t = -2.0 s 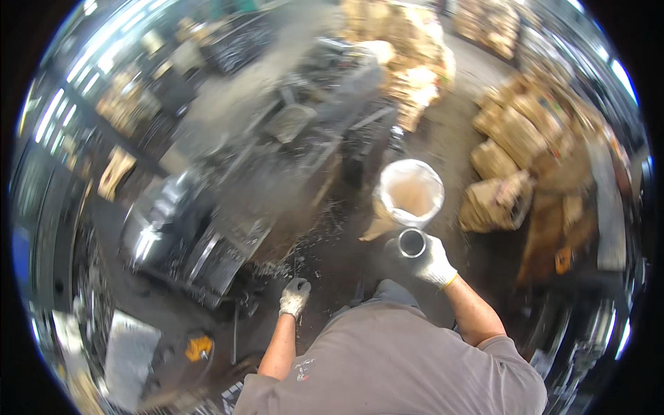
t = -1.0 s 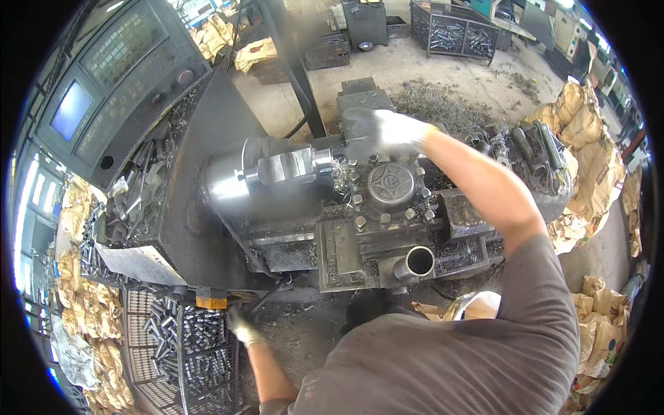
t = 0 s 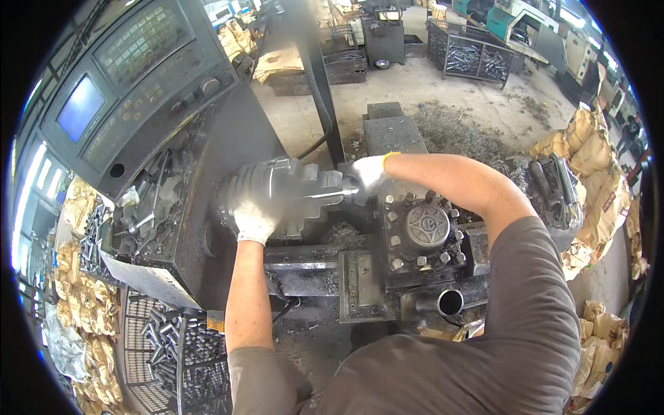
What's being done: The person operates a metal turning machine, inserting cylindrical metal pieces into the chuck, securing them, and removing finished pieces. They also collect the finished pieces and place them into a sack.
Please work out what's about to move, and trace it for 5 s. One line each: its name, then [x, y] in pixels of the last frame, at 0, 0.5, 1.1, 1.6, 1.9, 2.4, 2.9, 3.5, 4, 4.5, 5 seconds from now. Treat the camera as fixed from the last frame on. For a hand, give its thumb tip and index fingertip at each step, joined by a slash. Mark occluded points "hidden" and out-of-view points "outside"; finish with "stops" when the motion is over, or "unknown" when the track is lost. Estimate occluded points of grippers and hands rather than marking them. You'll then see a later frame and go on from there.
hollow steel tube: [438, 303] [438, 303] [438, 303] [438, 303] [438, 303] [355, 339] [327, 279] [354, 190] [340, 186] [345, 194] [345, 194]
hollow steel tube: [351, 185] [401, 160] [349, 319] [426, 350] [480, 357] hidden hidden hidden hidden hidden hidden
split metal clamping sleeve: hidden [381, 158] [339, 277] [329, 318] [329, 318] [334, 339] [328, 256] hidden hidden hidden hidden
left hand: [273, 193]/[259, 163] [273, 202]/[253, 175] [349, 296]/[353, 277] [326, 295]/[342, 297] [320, 292]/[344, 300] [335, 306]/[351, 307] [292, 264]/[313, 245] [291, 311]/[287, 302] [220, 339]/[227, 345] [224, 346]/[221, 341] [187, 139]/[167, 111]
right hand: [360, 204]/[354, 191] [411, 180]/[415, 158] [349, 324]/[350, 310] [428, 377]/[431, 369] [476, 354]/[483, 354] [370, 332]/[372, 303] [321, 294]/[336, 268] [378, 206]/[368, 189] [356, 205]/[358, 193] [406, 214]/[402, 186] [406, 326]/[404, 309]

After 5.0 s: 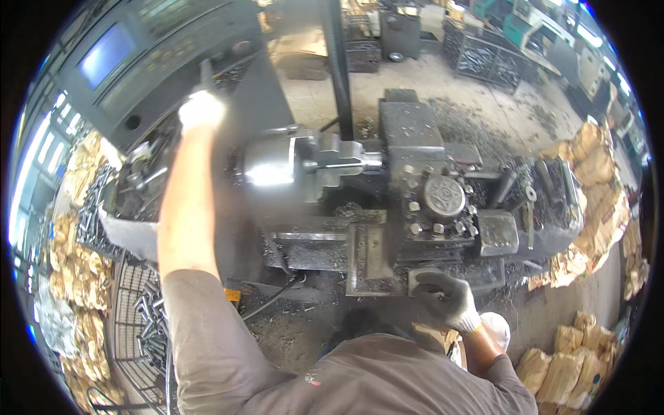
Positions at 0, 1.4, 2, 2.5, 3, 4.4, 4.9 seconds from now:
left hand: [219, 94]/[203, 65] outside outside outside outside outside unknown
right hand: [419, 297]/[418, 280] outside unknown

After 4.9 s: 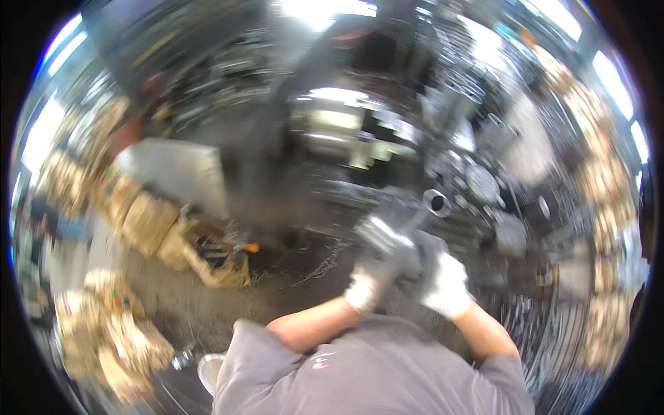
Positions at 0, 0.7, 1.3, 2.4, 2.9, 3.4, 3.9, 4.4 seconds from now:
hollow steel tube: [399, 247] [472, 257] [469, 254] [469, 254] [469, 254] [469, 254] [469, 254] [464, 257]
hollow steel tube: [425, 211] [425, 211] [352, 225] [413, 143] [410, 138] stops
split metal clamping sleeve: [380, 234] [396, 254] [383, 248] hidden hidden hidden hidden hidden
left hand: [405, 249]/[398, 239] [392, 249]/[382, 222] [319, 199]/[350, 198] [292, 268]/[295, 266] [222, 256]/[234, 261] [211, 235]/[196, 231] [202, 68]/[182, 55] [309, 357]/[304, 356]
right hand: [406, 278]/[422, 232] [439, 268]/[448, 251] [387, 266]/[392, 255] [426, 165]/[419, 148] [415, 158]/[417, 150] [492, 162]/[494, 149] [503, 268]/[507, 255] [463, 272]/[471, 241]

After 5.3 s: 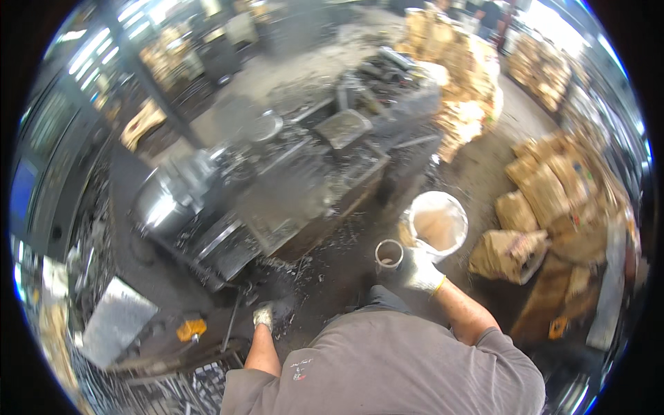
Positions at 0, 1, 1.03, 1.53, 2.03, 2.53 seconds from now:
hollow steel tube: [389, 259] [311, 178] stops
tangle of metal shavings: hidden [232, 167] [232, 170] [208, 109] hidden hidden
left hand: [271, 304]/[269, 302] [220, 326]/[222, 321] [233, 307]/[233, 304] [254, 254]/[244, 249] [216, 233]/[202, 225] [169, 169]/[158, 169]
right hand: [382, 275]/[383, 252] [234, 156]/[227, 153] [239, 159]/[233, 155] [239, 113]/[239, 113] [234, 142]/[231, 142] [239, 170]/[239, 163]

